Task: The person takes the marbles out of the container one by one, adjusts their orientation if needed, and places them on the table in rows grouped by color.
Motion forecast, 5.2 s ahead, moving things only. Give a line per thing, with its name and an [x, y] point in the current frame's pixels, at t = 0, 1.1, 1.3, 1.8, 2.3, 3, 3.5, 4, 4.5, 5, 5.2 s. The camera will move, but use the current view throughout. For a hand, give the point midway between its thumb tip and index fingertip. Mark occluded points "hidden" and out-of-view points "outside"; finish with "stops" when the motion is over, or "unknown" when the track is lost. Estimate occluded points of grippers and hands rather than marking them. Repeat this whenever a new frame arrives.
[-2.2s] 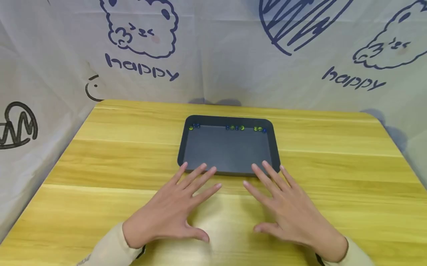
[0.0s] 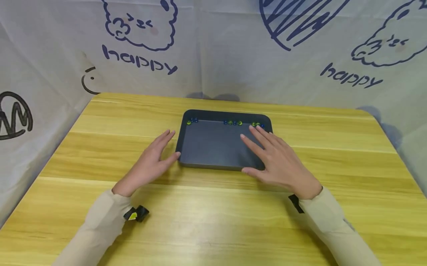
right hand: [240, 151] [223, 133] [221, 131] [214, 127] [208, 124] [200, 122] [196, 117] [193, 120] [191, 120] stops

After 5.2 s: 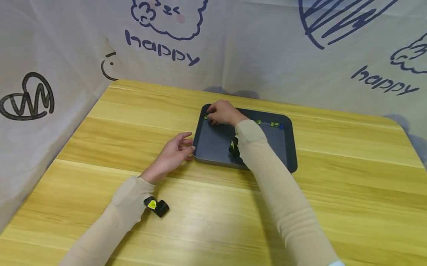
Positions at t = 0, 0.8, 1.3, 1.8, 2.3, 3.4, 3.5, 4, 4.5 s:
yellow-green glass marble: [206, 117] [206, 117] [205, 119] [206, 119] [209, 113] [216, 105] [217, 105] [216, 117] [225, 127]
right hand: [206, 116] [205, 118] [204, 120] [206, 121] [209, 115] [215, 108] [216, 108] [215, 120] [224, 129]

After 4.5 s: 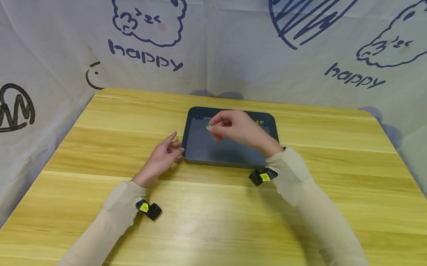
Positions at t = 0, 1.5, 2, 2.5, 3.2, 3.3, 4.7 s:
yellow-green glass marble: [209, 126] [211, 175] [208, 181] [208, 182] [209, 182] stops
right hand: [208, 129] [210, 175] [207, 181] [207, 181] [208, 182] stops

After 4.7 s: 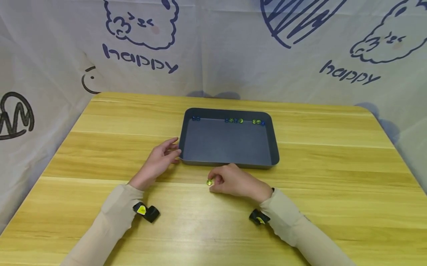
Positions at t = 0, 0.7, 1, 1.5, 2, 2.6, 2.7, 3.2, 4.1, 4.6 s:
right hand: [208, 183] [208, 182] [209, 181] [208, 173] [219, 144] [233, 118] [234, 113] [237, 104] [239, 114] [240, 117]

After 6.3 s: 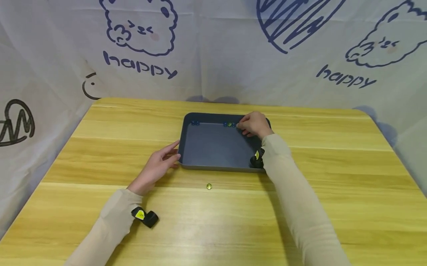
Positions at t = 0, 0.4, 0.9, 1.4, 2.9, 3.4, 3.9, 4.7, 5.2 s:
yellow-green glass marble: [238, 125] [237, 118] [234, 116] [234, 115] [230, 173] [224, 180] [219, 182] stops
right hand: [235, 126] [235, 119] [231, 116] [230, 116] [228, 172] [220, 181] [216, 182] stops

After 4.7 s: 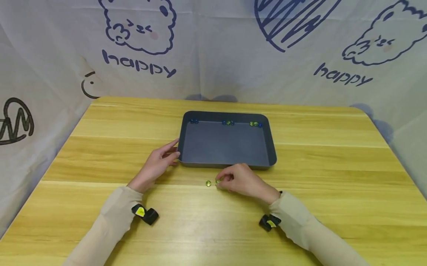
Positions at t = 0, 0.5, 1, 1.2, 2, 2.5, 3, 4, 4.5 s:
right hand: [214, 181] [216, 182] [215, 182] [216, 182] [216, 182] [216, 182] [219, 181] [221, 157] [224, 149]

